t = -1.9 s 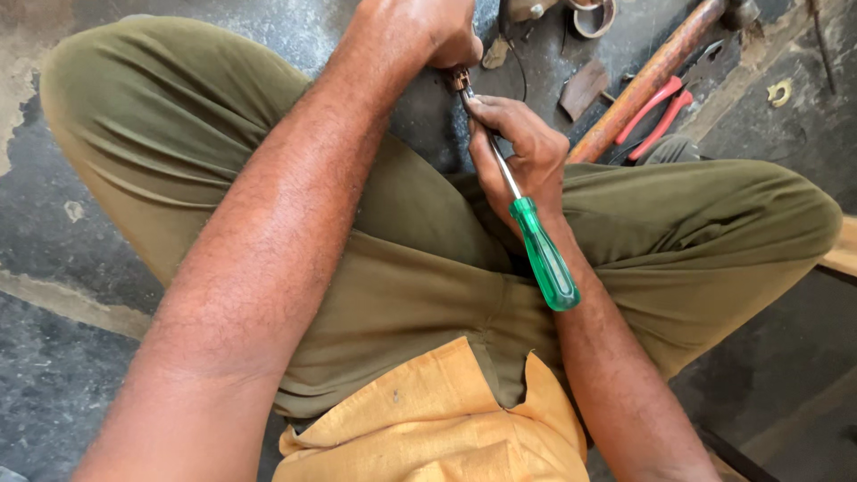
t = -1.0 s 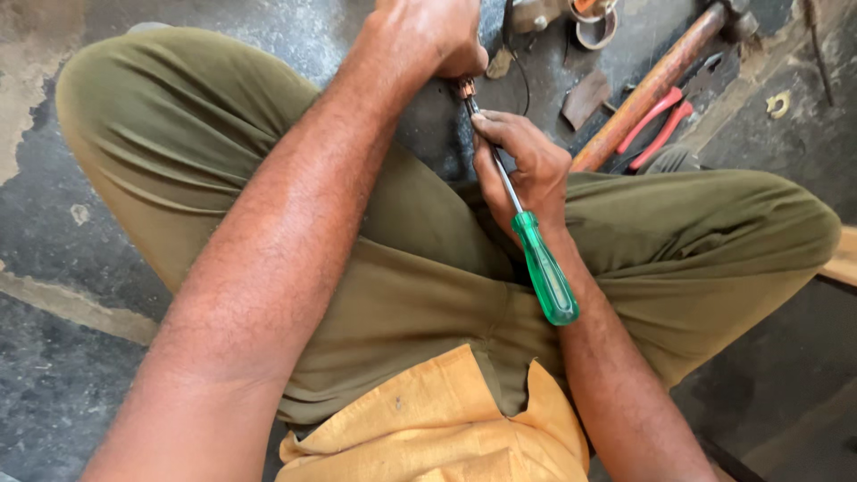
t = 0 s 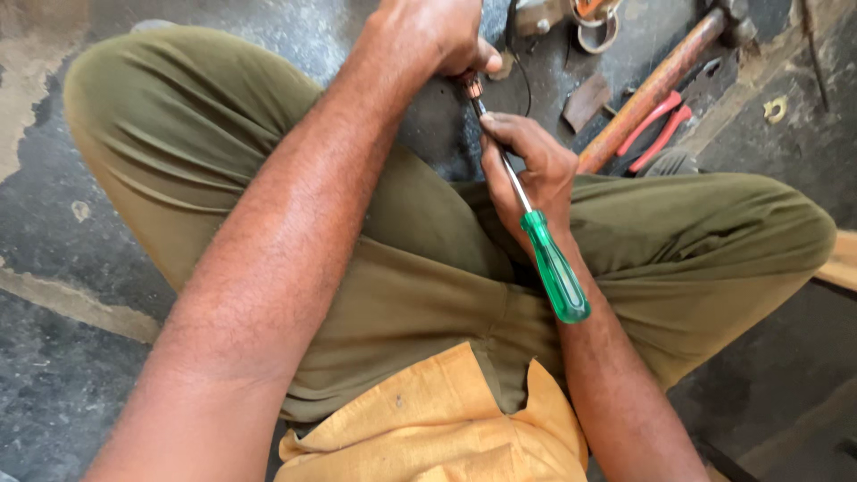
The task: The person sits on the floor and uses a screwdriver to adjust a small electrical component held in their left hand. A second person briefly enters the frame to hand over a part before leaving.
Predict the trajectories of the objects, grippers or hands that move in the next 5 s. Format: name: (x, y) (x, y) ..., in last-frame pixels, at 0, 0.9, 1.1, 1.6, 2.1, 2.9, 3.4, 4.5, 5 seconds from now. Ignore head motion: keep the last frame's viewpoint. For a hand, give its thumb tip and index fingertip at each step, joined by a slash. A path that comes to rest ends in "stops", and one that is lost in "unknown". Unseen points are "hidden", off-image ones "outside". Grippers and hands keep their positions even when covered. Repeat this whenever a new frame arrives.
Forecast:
left hand: (499, 63)/(461, 49) (502, 58)/(462, 38) (504, 60)/(463, 39) (501, 59)/(464, 34) (500, 62)/(462, 37) (501, 60)/(458, 40) (501, 60)/(461, 38) (503, 60)/(468, 24) (502, 60)/(460, 30)

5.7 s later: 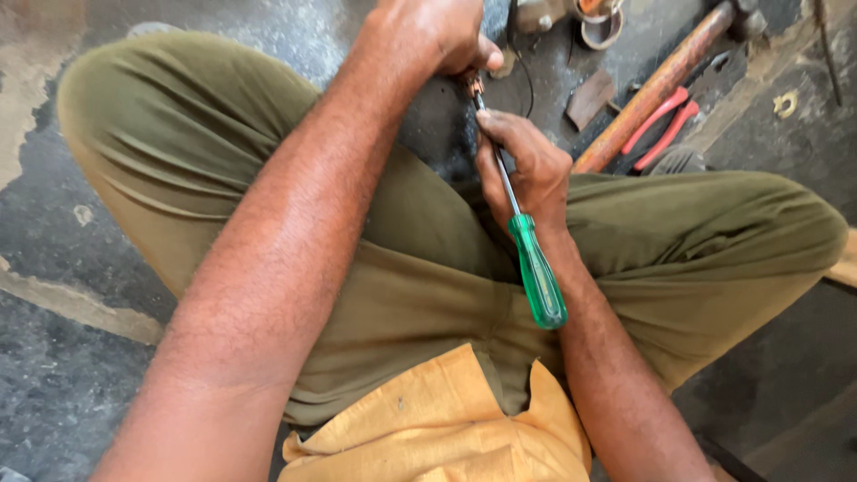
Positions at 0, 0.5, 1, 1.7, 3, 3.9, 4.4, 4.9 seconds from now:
green-handled screwdriver: (521, 224) (527, 222) (534, 220) (538, 214) (537, 217) stops

